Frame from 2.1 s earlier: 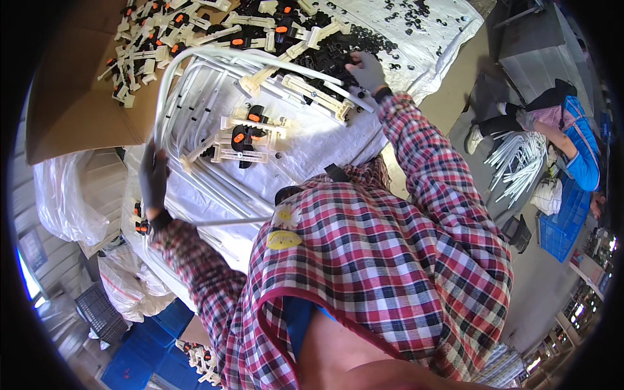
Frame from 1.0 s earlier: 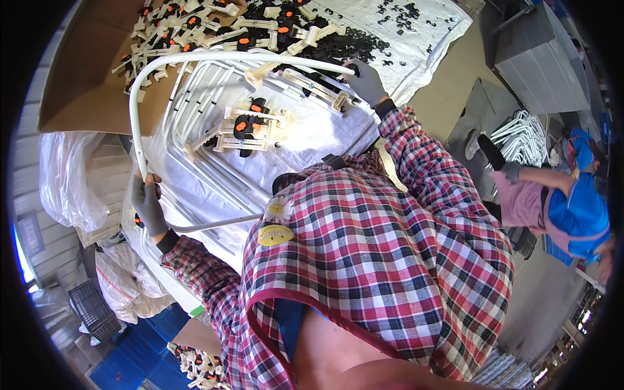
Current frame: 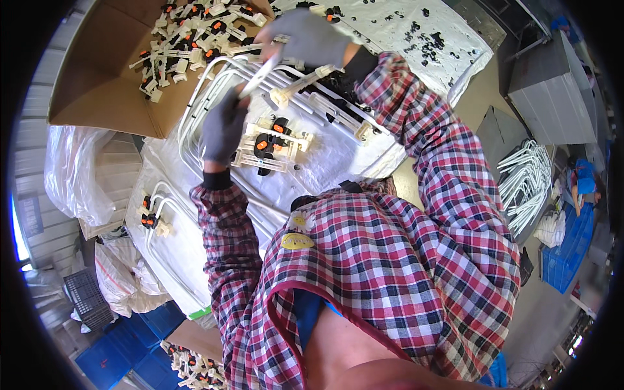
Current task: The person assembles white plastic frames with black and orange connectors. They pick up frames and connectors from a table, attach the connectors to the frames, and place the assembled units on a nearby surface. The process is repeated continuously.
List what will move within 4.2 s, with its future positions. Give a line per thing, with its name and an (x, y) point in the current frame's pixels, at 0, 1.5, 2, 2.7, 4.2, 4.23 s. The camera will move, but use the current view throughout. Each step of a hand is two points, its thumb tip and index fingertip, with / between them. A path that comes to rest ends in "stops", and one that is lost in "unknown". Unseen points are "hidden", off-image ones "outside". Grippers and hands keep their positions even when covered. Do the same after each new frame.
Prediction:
white U-shaped tube frame: (252, 86) (166, 187) (253, 95) (166, 192) (313, 89) (321, 86)
cream connector with black and orange hub: hidden (345, 96) (253, 98) (164, 202) (305, 95) (313, 92)
left hand: (242, 102)/(236, 87) (172, 185)/(165, 173) (254, 115)/(252, 101) (171, 198)/(167, 191) (310, 116)/(309, 73) (320, 113)/(320, 72)
right hand: (272, 49)/(268, 38) (346, 104)/(343, 92) (272, 51)/(257, 40) (359, 87)/(352, 83) (381, 110)/(383, 106) (386, 116)/(388, 114)

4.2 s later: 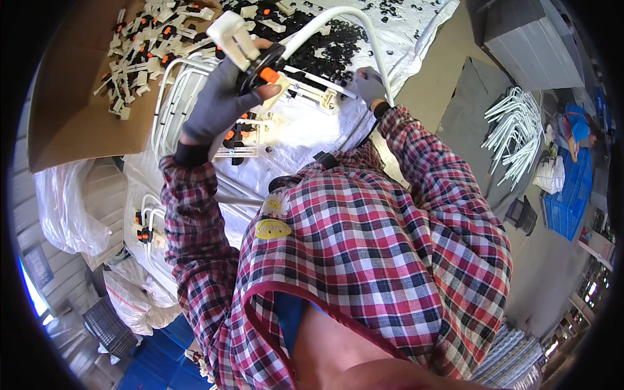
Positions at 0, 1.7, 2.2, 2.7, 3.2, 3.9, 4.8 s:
white U-shaped tube frame: (271, 62) (219, 92) (223, 97) (217, 97) (214, 100) (218, 83) (137, 239)
cream connector with black and orange hub: (263, 71) (205, 89) (206, 95) (202, 93) (198, 98) (207, 76) (143, 244)
small black plastic clip: hidden hidden hidden (273, 67) (226, 76) hidden hidden
left hand: (275, 92)/(267, 47) (204, 115)/(212, 84) (215, 116)/(221, 95) (213, 110)/(222, 85) (211, 110)/(220, 80) (203, 152)/(184, 142) (186, 234)/(182, 236)
right hand: (357, 78)/(359, 76) (308, 99)/(306, 96) (273, 143)/(273, 136) (262, 75)/(255, 66) (236, 82)/(221, 73) (344, 57)/(348, 56) (324, 102)/(323, 95)

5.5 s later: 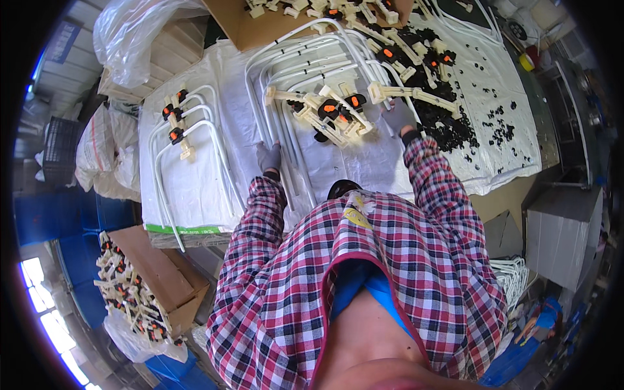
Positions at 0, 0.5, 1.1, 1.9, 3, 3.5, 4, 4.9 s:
white U-shaped tube frame: (293, 33) (271, 39) (169, 22) (304, 24) (201, 85) (223, 80) (310, 49) (255, 66)
small black plastic clip: hidden hidden hidden hidden (431, 131) (435, 128) (376, 102) (250, 70)
left hand: (276, 143)/(262, 142) (259, 148)/(262, 160) (228, 148)/(235, 155) (256, 81)/(246, 57) (213, 100)/(219, 105) (251, 94)/(246, 83) (302, 71)/(302, 54) (242, 92)/(237, 85)
right hand: (382, 109)/(390, 106) (375, 108)/(383, 99) (381, 100)/(387, 89) (482, 145)/(462, 155) (428, 133)/(423, 119) (436, 137)/(423, 132) (345, 92)/(351, 73) (435, 122)/(431, 124)

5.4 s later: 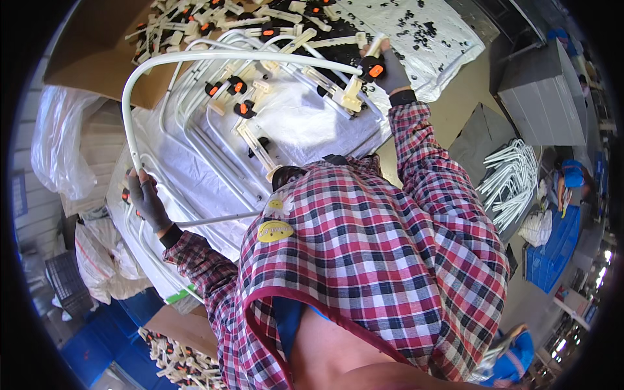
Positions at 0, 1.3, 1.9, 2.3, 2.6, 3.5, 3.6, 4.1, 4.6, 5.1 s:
white U-shaped tube frame: (137, 161) (223, 81) (141, 156) (141, 153) (142, 140) (226, 91) (232, 95) (231, 69) (224, 75) (242, 68)
cream connector with black and orange hub: (372, 69) (243, 71) (138, 168) (137, 167) (137, 153) (212, 88) (218, 90) (220, 82) (211, 79) (232, 60)
small black plastic clip: hidden hidden hidden (354, 80) (364, 83) (243, 77) (250, 80) hidden hidden hidden
left hand: (141, 173)/(145, 167) (235, 97)/(221, 69) (147, 166)/(142, 158) (145, 164)/(146, 161) (146, 148)/(149, 150) (215, 117)/(228, 73) (218, 135)/(240, 63) (237, 100)/(226, 48) (189, 103)/(220, 62) (222, 75)/(232, 61)
right hand: (387, 41)/(368, 43) (269, 77)/(231, 39) (363, 82)/(360, 78) (361, 84)/(350, 78) (368, 81)/(355, 75) (262, 60)/(275, 53) (264, 65)/(275, 55) (424, 68)/(427, 62) (416, 84)/(416, 79) (342, 48)/(338, 37)

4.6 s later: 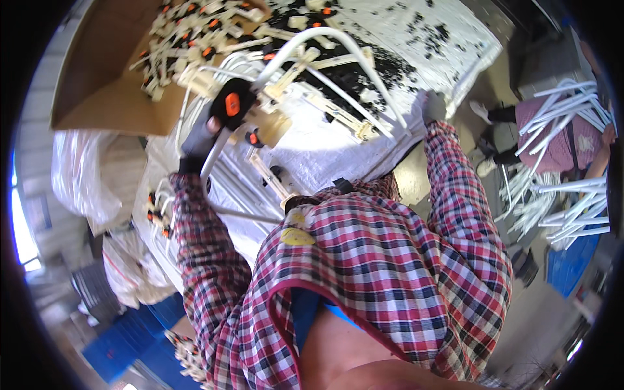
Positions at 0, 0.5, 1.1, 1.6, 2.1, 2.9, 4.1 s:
white U-shaped tube frame: (244, 99) (256, 95) (263, 93) (261, 94) (252, 96) (128, 263) (159, 237)
cream connector with black and orange hub: (232, 103) (250, 86) (257, 84) (255, 86) (248, 87) (128, 266) (155, 239)
small black plastic clip: hidden (365, 67) (278, 76) hidden hidden hidden hidden
left hand: (214, 125)/(240, 87) (244, 99)/(251, 86) (250, 98)/(262, 81) (258, 103)/(263, 80) (234, 138)/(227, 115) (185, 243)/(192, 246) (221, 217)/(207, 216)
right hand: (427, 100)/(427, 95) (354, 70)/(348, 60) (285, 81)/(275, 71) (273, 85)/(277, 65) (324, 60)/(334, 29) (292, 179)/(285, 170) (360, 118)/(363, 109)

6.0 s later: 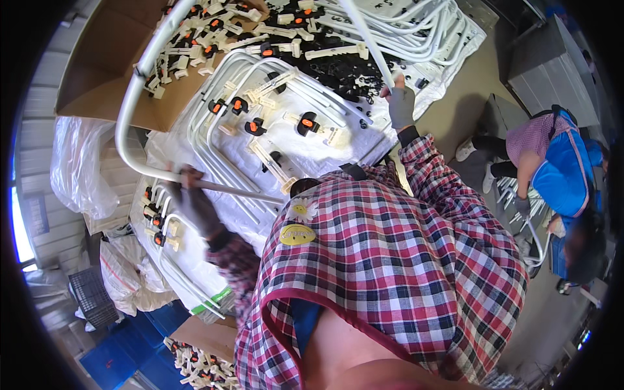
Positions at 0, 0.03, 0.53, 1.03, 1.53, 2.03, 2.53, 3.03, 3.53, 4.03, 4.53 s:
white U-shaped tube frame: (143, 68) (158, 67) (168, 131) (151, 194) (153, 176) (157, 172) (250, 77) (173, 177) (167, 178) (164, 176) (247, 90)
cream connector with black and orange hub: (336, 52) (336, 52) (336, 52) (336, 52) (336, 52) (336, 52) (336, 52) (336, 52) (357, 77) (363, 91) (243, 96)
small black plastic clip: hidden hidden hidden (365, 91) (377, 92) (378, 94) hidden hidden hidden hidden hidden
left hand: (183, 173)/(178, 166) (173, 167)/(164, 158) (180, 142)/(175, 129) (160, 205)/(164, 200) (161, 189)/(160, 176) (173, 173)/(170, 172) (258, 90)/(245, 67) (175, 185)/(176, 181) (169, 187)/(173, 183) (170, 184)/(162, 171) (245, 108)/(235, 90)
right hand: (397, 72)/(380, 93) (400, 75)/(385, 96) (419, 87)/(426, 77) (373, 84)/(369, 82) (381, 81)/(366, 89) (372, 103)/(370, 106) (264, 81)/(260, 73) (359, 59)/(355, 46) (349, 95)/(345, 92) (358, 95)/(353, 82) (290, 46)/(254, 16)

